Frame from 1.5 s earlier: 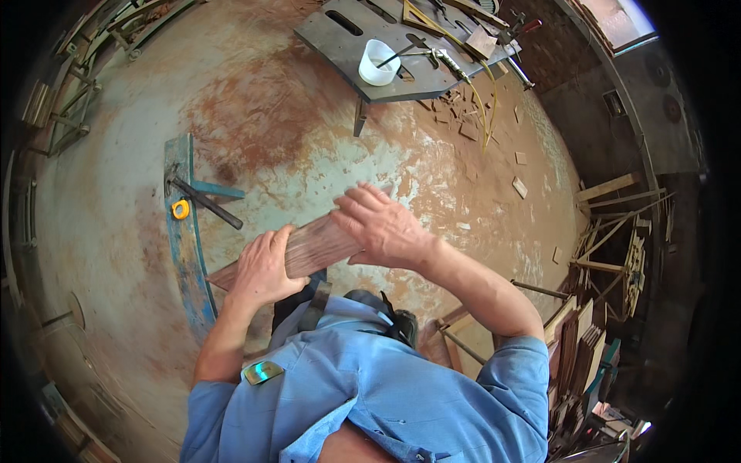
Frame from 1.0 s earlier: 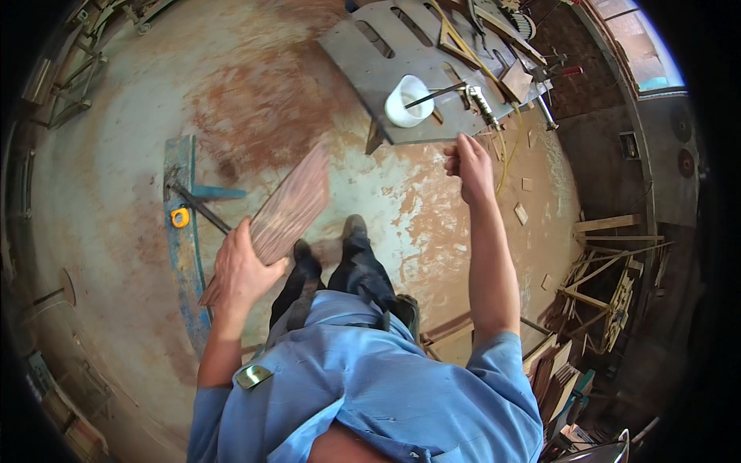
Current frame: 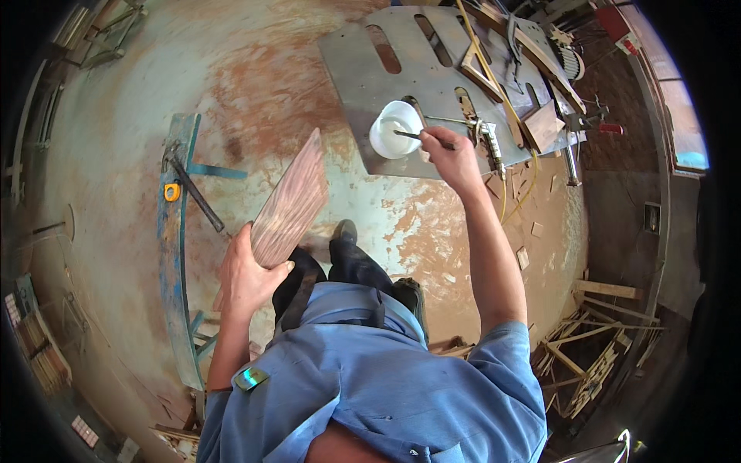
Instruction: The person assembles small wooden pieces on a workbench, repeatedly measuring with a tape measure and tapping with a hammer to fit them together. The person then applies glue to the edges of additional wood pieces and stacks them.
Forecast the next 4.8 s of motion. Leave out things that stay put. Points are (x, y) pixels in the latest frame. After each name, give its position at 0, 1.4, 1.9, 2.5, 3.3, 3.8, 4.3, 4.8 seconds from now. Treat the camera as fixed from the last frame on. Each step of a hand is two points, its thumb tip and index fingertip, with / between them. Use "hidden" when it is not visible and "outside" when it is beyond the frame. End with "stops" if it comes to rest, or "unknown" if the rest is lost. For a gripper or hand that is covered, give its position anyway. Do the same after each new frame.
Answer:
long mitred wooden board: (281, 214) (295, 231) (293, 239) (281, 230) (289, 245) (283, 243) (291, 256) (287, 249)
thin dark glue brush: (424, 139) (398, 169) (385, 170) (361, 229) (368, 201) (365, 236) (389, 178) (378, 197)
left hand: (283, 265)/(247, 223) (290, 287)/(262, 238) (287, 292)/(263, 244) (284, 277)/(256, 242) (285, 297)/(267, 253) (283, 291)/(269, 254) (282, 308)/(275, 265) (278, 303)/(279, 261)
right hand: (427, 133)/(425, 131) (410, 153)/(405, 158) (394, 170)/(392, 166) (366, 238)/(367, 228) (371, 208)/(372, 200) (373, 239)/(373, 235) (400, 166)/(393, 175) (399, 187)/(389, 198)

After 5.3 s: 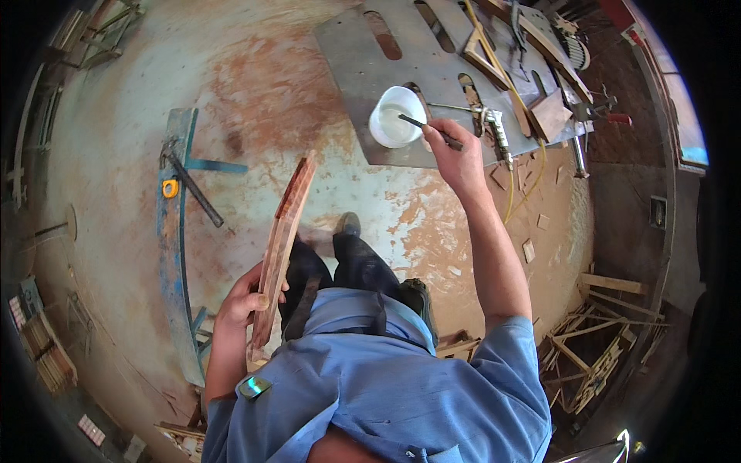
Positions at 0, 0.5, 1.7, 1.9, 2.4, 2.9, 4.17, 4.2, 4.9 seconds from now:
long mitred wooden board: (281, 237) (282, 246) (279, 242) (278, 243) (271, 246) (273, 246) (213, 211) (216, 207) (236, 199)
thin dark glue brush: (430, 131) (452, 121) (342, 214) (354, 201) (386, 164) (389, 159) (437, 126) (438, 127) (402, 173)
left hand: (263, 301)/(282, 265) (260, 286)/(290, 268) (264, 274)/(285, 260) (262, 276)/(283, 261) (247, 284)/(280, 270) (251, 285)/(278, 265) (163, 223)/(187, 178) (169, 219)/(192, 178) (218, 214)/(221, 181)
right hand: (429, 128)/(431, 126) (477, 109)/(464, 119) (340, 229)/(344, 215) (359, 203)/(357, 204) (402, 153)/(390, 162) (397, 156)/(389, 164) (442, 119)/(436, 120) (447, 118)/(440, 122) (418, 157)/(410, 170)

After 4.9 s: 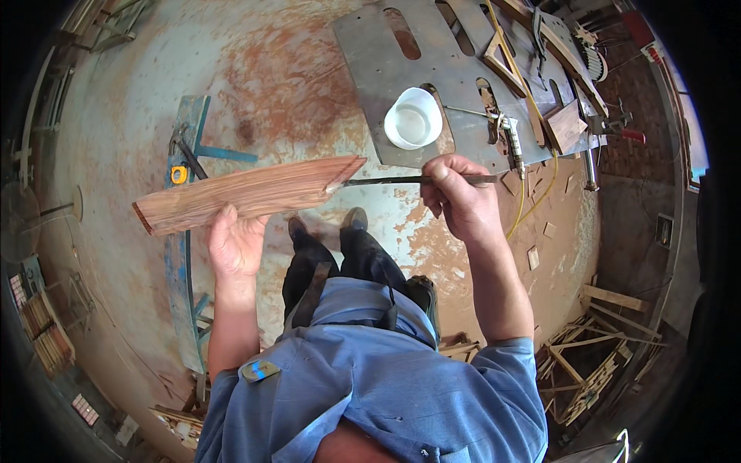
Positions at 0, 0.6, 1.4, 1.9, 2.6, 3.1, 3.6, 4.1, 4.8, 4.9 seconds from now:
long mitred wooden board: (247, 193) (232, 205) (235, 207) (246, 204) (257, 199) (259, 205) (263, 209) (260, 209) (261, 203) (263, 203)
thin dark glue brush: (417, 179) (379, 215) (402, 189) (382, 207) (367, 211) (390, 196) (389, 194) (459, 156) (472, 138) (446, 153)
left hand: (228, 208)/(232, 174) (221, 220)/(218, 187) (220, 228)/(217, 190) (227, 214)/(230, 193) (225, 209)/(239, 199) (226, 216)/(238, 204) (230, 219)/(240, 204) (220, 218)/(231, 208) (225, 206)/(245, 202) (227, 206)/(246, 202)
right hand: (435, 164)/(425, 177) (378, 223)/(383, 217) (402, 194)/(404, 192) (400, 208)/(388, 207) (384, 219)/(374, 213) (408, 188)/(392, 196) (403, 182)/(392, 195) (467, 155)/(458, 157) (498, 134)/(481, 139) (483, 150)/(465, 154)

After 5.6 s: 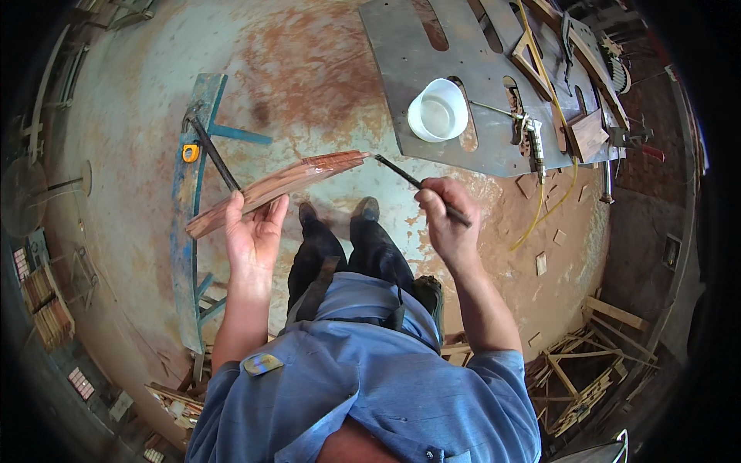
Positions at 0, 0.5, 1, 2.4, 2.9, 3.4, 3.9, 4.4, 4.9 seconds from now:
long mitred wooden board: (273, 189) (274, 189) (277, 185) (175, 255) (174, 248) (164, 260) (123, 277) (119, 276) (124, 269)
thin dark glue brush: (420, 188) (375, 218) (398, 199) (462, 123) stops
left hand: (234, 190)/(254, 188) (245, 190)/(258, 189) (238, 191)/(254, 187) (201, 257)/(196, 223) (190, 249)/(190, 234) (178, 262)/(178, 259) (130, 274)/(125, 260) (131, 267)/(124, 257) (131, 271)/(131, 252)
right hand: (422, 192)/(422, 190) (369, 233)/(377, 222) (409, 200)/(400, 204) (511, 115)/(494, 117) (490, 175)/(478, 183) (360, 212)/(366, 223) (310, 201)/(321, 212) (316, 195)/(328, 207) (313, 197)/(323, 209)

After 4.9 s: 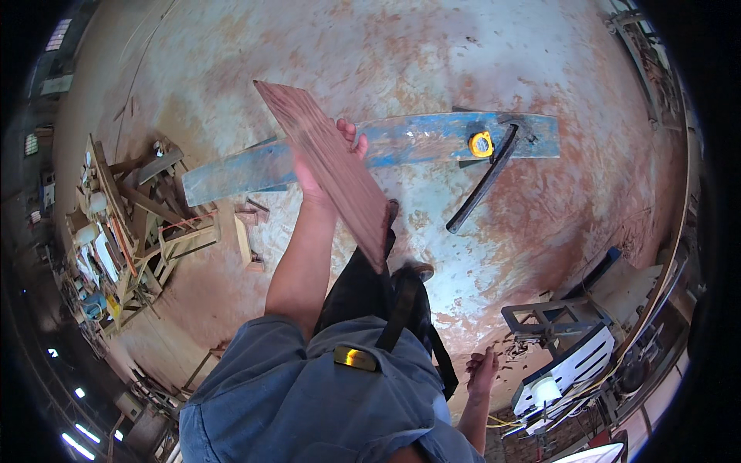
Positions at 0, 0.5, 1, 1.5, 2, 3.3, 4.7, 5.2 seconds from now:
long mitred wooden board: (328, 164) (341, 150) (373, 150) (364, 152) (357, 170) hidden hidden hidden
left hand: (296, 134)/(332, 117) (339, 145)/(347, 136) (355, 160)/(354, 155) (350, 163)/(347, 144) (336, 244)/(343, 232) (372, 353)/(374, 348) (227, 419)/(236, 414) (232, 419)/(236, 414)
right hand: (493, 347)/(484, 353) (485, 349)/(477, 353) (467, 364)/(458, 365) (443, 367)/(437, 365) (392, 382)/(384, 380) (231, 414)/(226, 412) (236, 418)/(235, 420) (233, 420)/(232, 421)

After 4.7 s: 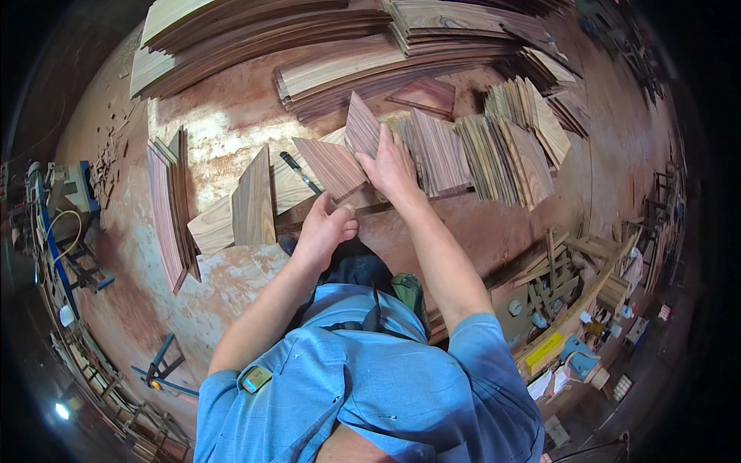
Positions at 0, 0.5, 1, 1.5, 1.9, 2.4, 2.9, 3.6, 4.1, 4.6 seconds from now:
small brown angled wood piece: (330, 166) (330, 166) (323, 176) (289, 211) (250, 229) (227, 251) (221, 250) (233, 249) (232, 261) (233, 269)
bundle of short angled wood pieces: (364, 131) (365, 133) (372, 138) (330, 183) (292, 208) (261, 227) (253, 229) (264, 223) (262, 236) (262, 243)
small stack of pinkish angled wood pieces: (442, 155) (442, 155) (442, 155) (442, 155) (432, 151) (344, 156) (333, 162) stops
stack of striped angled wood pieces: hidden hidden hidden hidden hidden (429, 155) (429, 155) (427, 157) (397, 145) (373, 134)
left hand: (349, 209)/(335, 193) (340, 193)/(339, 191) (325, 200)/(330, 192) (302, 231)/(300, 207) (265, 252)/(261, 228) (240, 271)/(236, 250) (233, 273)/(230, 251) (244, 267)/(240, 249) (246, 280)/(243, 261) (247, 286)/(242, 270)
right hand: (360, 155)/(386, 124) (370, 151)/(393, 125) (380, 153)/(386, 143) (341, 205)/(341, 194) (424, 182)/(462, 151) (342, 187)/(374, 152) (407, 180)/(448, 151) (459, 175)/(413, 159) (416, 160)/(399, 154) (386, 144)/(391, 134)

